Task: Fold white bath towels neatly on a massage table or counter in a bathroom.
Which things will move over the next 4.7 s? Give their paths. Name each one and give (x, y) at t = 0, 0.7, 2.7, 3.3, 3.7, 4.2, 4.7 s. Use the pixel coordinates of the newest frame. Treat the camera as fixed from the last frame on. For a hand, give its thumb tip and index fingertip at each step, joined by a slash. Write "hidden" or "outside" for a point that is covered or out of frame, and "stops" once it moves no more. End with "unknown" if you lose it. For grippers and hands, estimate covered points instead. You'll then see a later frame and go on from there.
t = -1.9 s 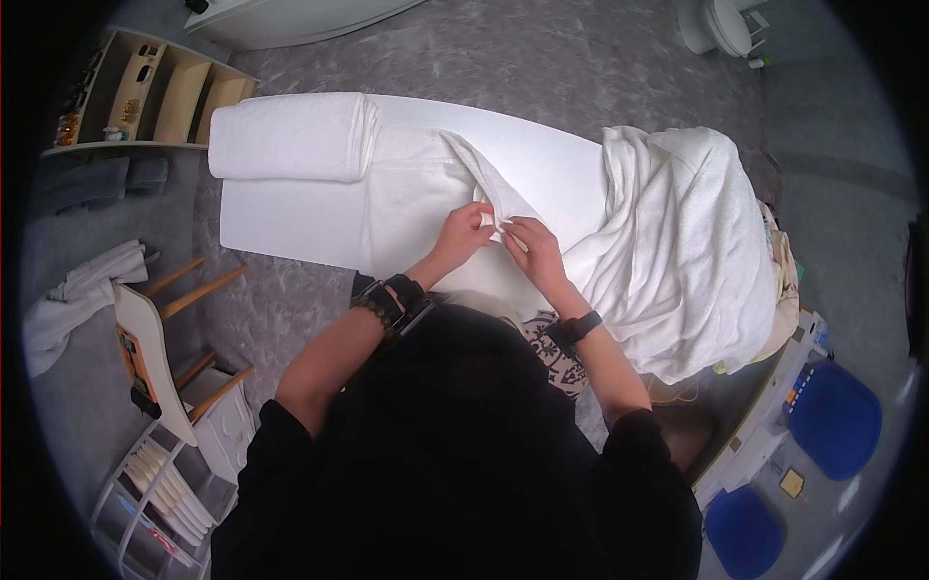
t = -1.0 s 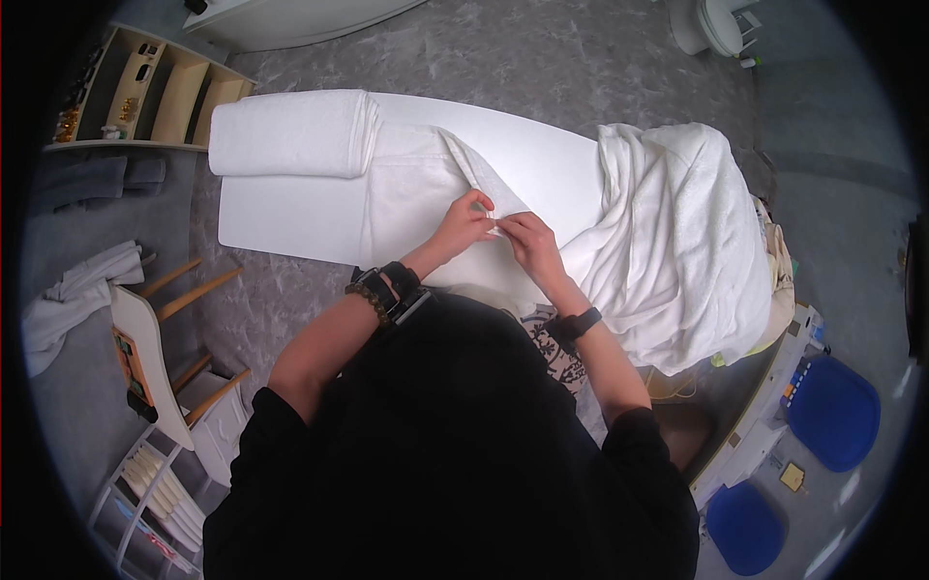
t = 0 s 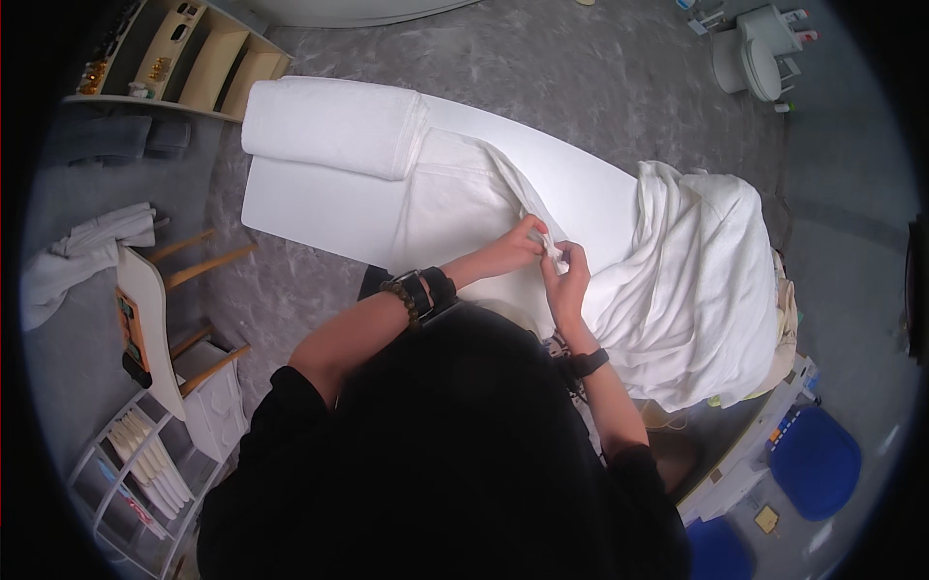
white bath towel: (476, 241) (491, 238) (450, 400) (464, 429) (462, 437) (450, 428) (518, 369)
left hand: (527, 260)/(545, 237) (430, 177)/(434, 175) (332, 324)/(338, 317) (383, 352)/(389, 340) (362, 362)/(365, 351) (327, 378)/(336, 370) (259, 192)/(293, 161)
right hand: (549, 255)/(560, 247) (601, 242)/(606, 234) (592, 446)/(598, 440) (611, 477)/(619, 468) (612, 482)/(624, 476) (625, 459)/(634, 459) (803, 384)/(812, 377)

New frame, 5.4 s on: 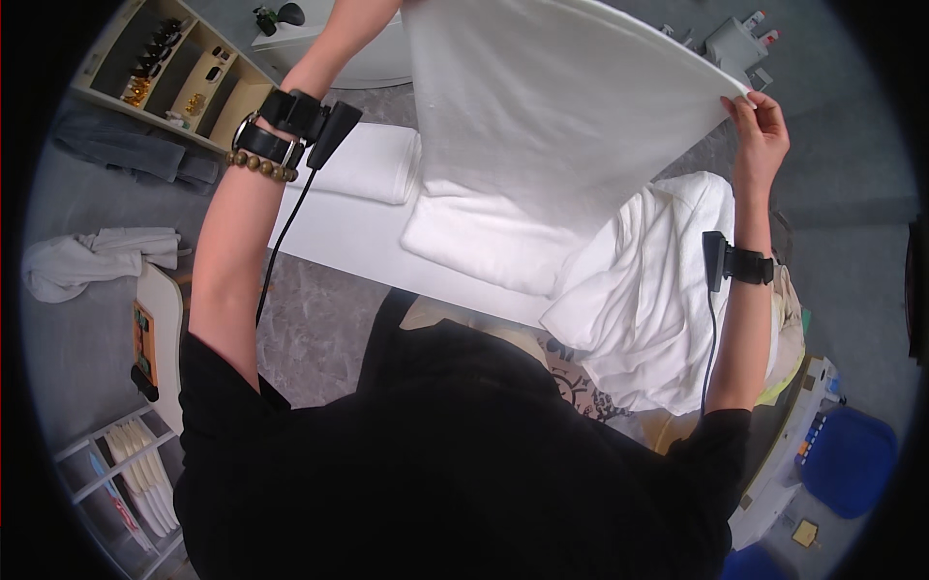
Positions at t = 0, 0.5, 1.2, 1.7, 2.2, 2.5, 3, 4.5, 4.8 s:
white bath towel: (534, 145) (508, 165) (506, 197) (503, 204) stops
left hand: outside (427, 98)/(431, 95) (418, 227)/(426, 222) (520, 283)/(540, 256) (513, 281)/(537, 255) (509, 278)/(536, 256) (508, 278)/(537, 258) (431, 216)/(411, 201) (429, 220)/(418, 215)
right hand: (742, 102)/(743, 96) (653, 181)/(658, 169) (561, 275)/(561, 264) (554, 288)/(566, 281) (560, 288)/(567, 282) (550, 283)/(559, 276) (570, 284)/(575, 277) (563, 268)/(579, 277) (570, 264)/(582, 270)

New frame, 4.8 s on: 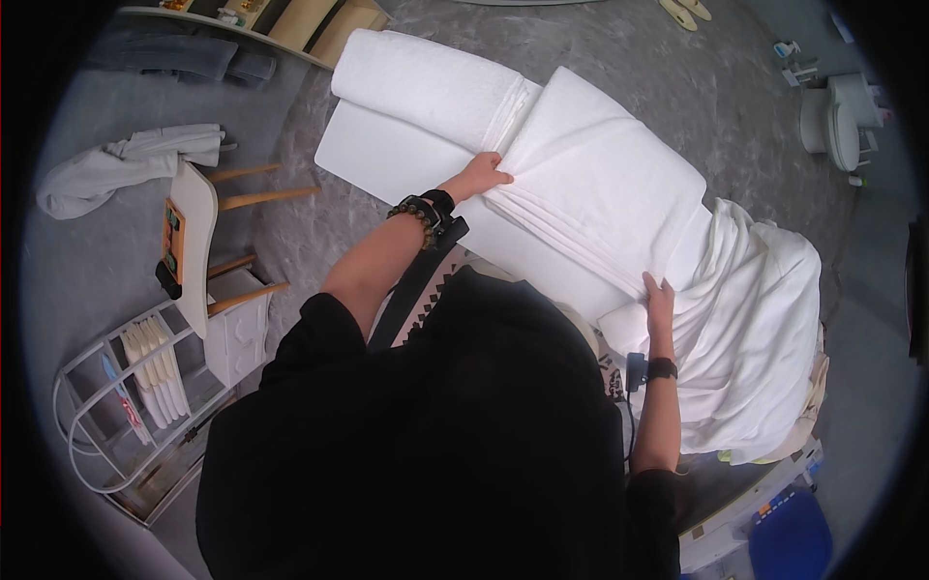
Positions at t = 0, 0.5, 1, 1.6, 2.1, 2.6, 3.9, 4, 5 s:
left hand: (514, 177)/(501, 165) (512, 185)/(499, 173) (500, 177)/(486, 178) (489, 175)/(485, 176) (510, 193)/(512, 179) (520, 206)/(524, 199) (499, 192)/(493, 173) (499, 191)/(491, 171) (514, 189)/(510, 189)
right hand: (648, 273)/(655, 279) (646, 277)/(651, 282) (648, 279)/(648, 290) (650, 287)/(654, 298) (641, 286)/(645, 298) (645, 297)/(651, 307) (642, 280)/(641, 288) (642, 280)/(641, 288) (655, 286)/(651, 293)

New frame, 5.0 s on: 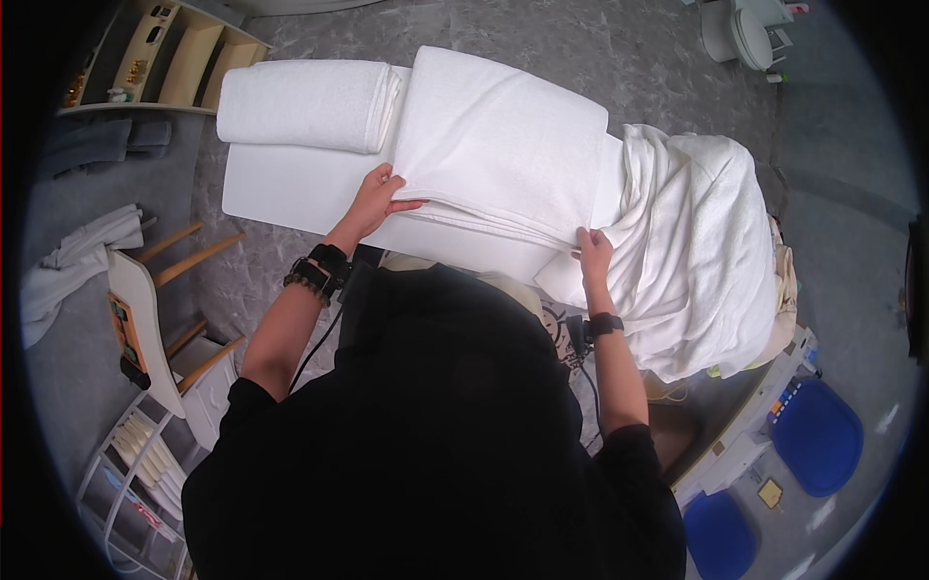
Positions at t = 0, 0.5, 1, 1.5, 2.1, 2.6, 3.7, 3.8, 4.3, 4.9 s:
white bath towel: (498, 149) (494, 149) (495, 148) (499, 150) (494, 155) (482, 217) (492, 209) (492, 209) (481, 209) (479, 219)
left hand: (404, 177)/(401, 178) (394, 181)/(385, 177) (393, 190)/(388, 182) (394, 201)/(385, 194) (402, 201)/(399, 206) (381, 259)/(387, 241) (447, 172)/(445, 141) (478, 173)/(483, 144) (399, 210)/(369, 183) (400, 255)/(396, 246)
right hand: (581, 227)/(580, 236) (580, 231)/(584, 239) (573, 229)/(575, 237) (567, 232)/(575, 241) (565, 227)/(564, 227) (546, 294)/(547, 287) (557, 213)/(581, 191) (535, 195)/(553, 167) (557, 254)/(580, 243) (537, 277)/(559, 280)

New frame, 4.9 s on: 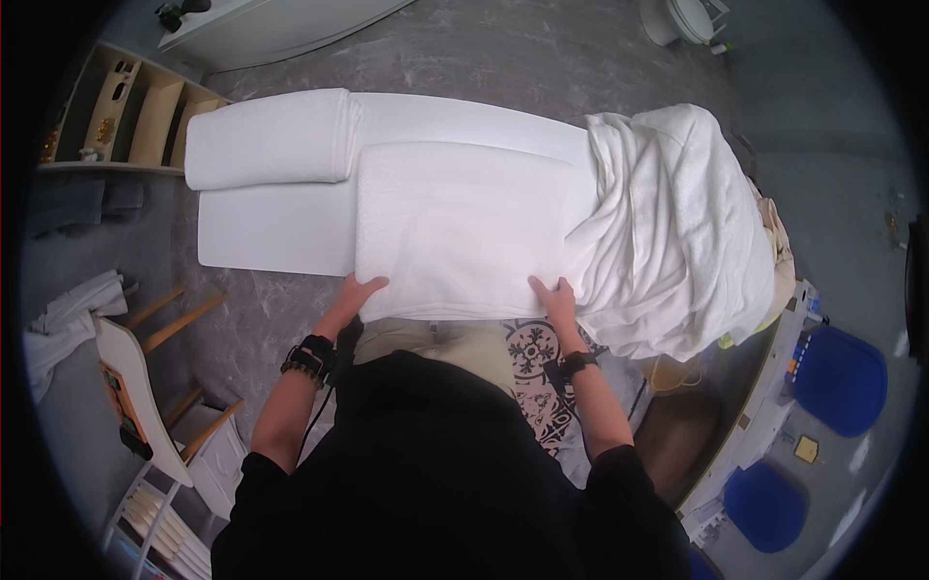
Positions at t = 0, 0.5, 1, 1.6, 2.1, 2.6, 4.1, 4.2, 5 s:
white bath towel: (462, 232) (459, 238) (458, 256) (464, 207) (461, 200) (454, 189) (452, 177) stops
left hand: (386, 280)/(381, 274) (380, 284)/(385, 272) (353, 287)/(356, 260) (350, 175)/(359, 193) (401, 183)/(378, 157) (371, 176)/(359, 170) (379, 180)/(373, 172) (377, 177)/(370, 170) (368, 172)/(366, 174)
right hand: (530, 283)/(553, 283) (542, 295)/(526, 296) (563, 307)/(555, 307) (583, 203)/(566, 217) (557, 220)/(584, 197) (557, 198)/(567, 192) (553, 193)/(560, 183) (551, 183)/(559, 173) (571, 187)/(573, 187)

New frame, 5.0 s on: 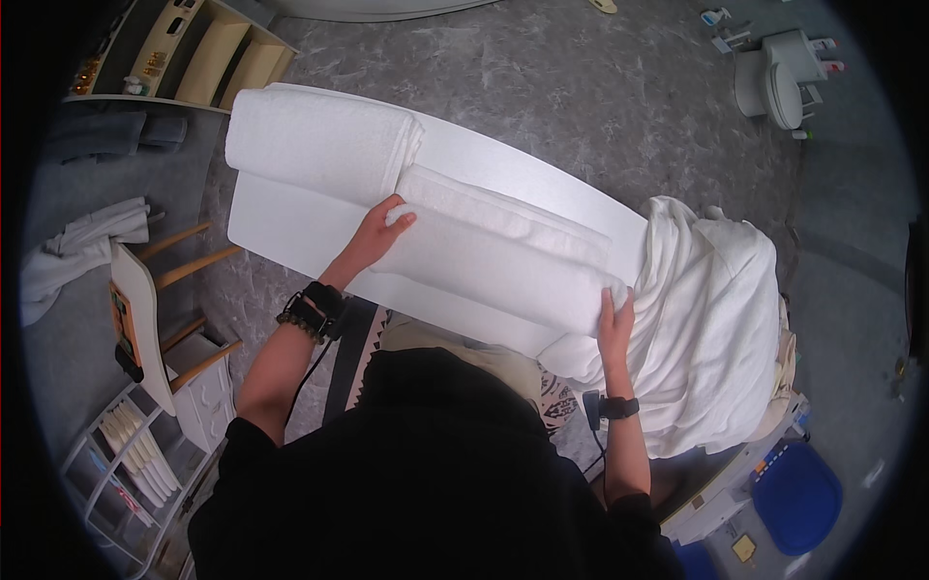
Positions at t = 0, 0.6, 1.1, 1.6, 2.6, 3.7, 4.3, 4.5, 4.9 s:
white bath towel: (502, 254) (505, 241) (502, 235) (492, 239) (495, 242) (495, 279) (498, 269) (509, 240) (526, 218)
left hand: (414, 215)/(412, 214) (412, 206)/(410, 191) (420, 183)/(410, 172) (454, 184)/(452, 164) (416, 229)/(391, 209) (426, 254)/(437, 229) (435, 240)/(451, 208) (449, 203)/(461, 173) (462, 181)/(478, 152)
right hand: (609, 290)/(612, 286) (618, 271)/(621, 269) (610, 249)/(620, 247) (577, 229)/(592, 217) (561, 244)/(579, 217) (565, 307)/(574, 284) (557, 295)/(570, 256) (571, 271)/(586, 239) (588, 245)/(604, 218)

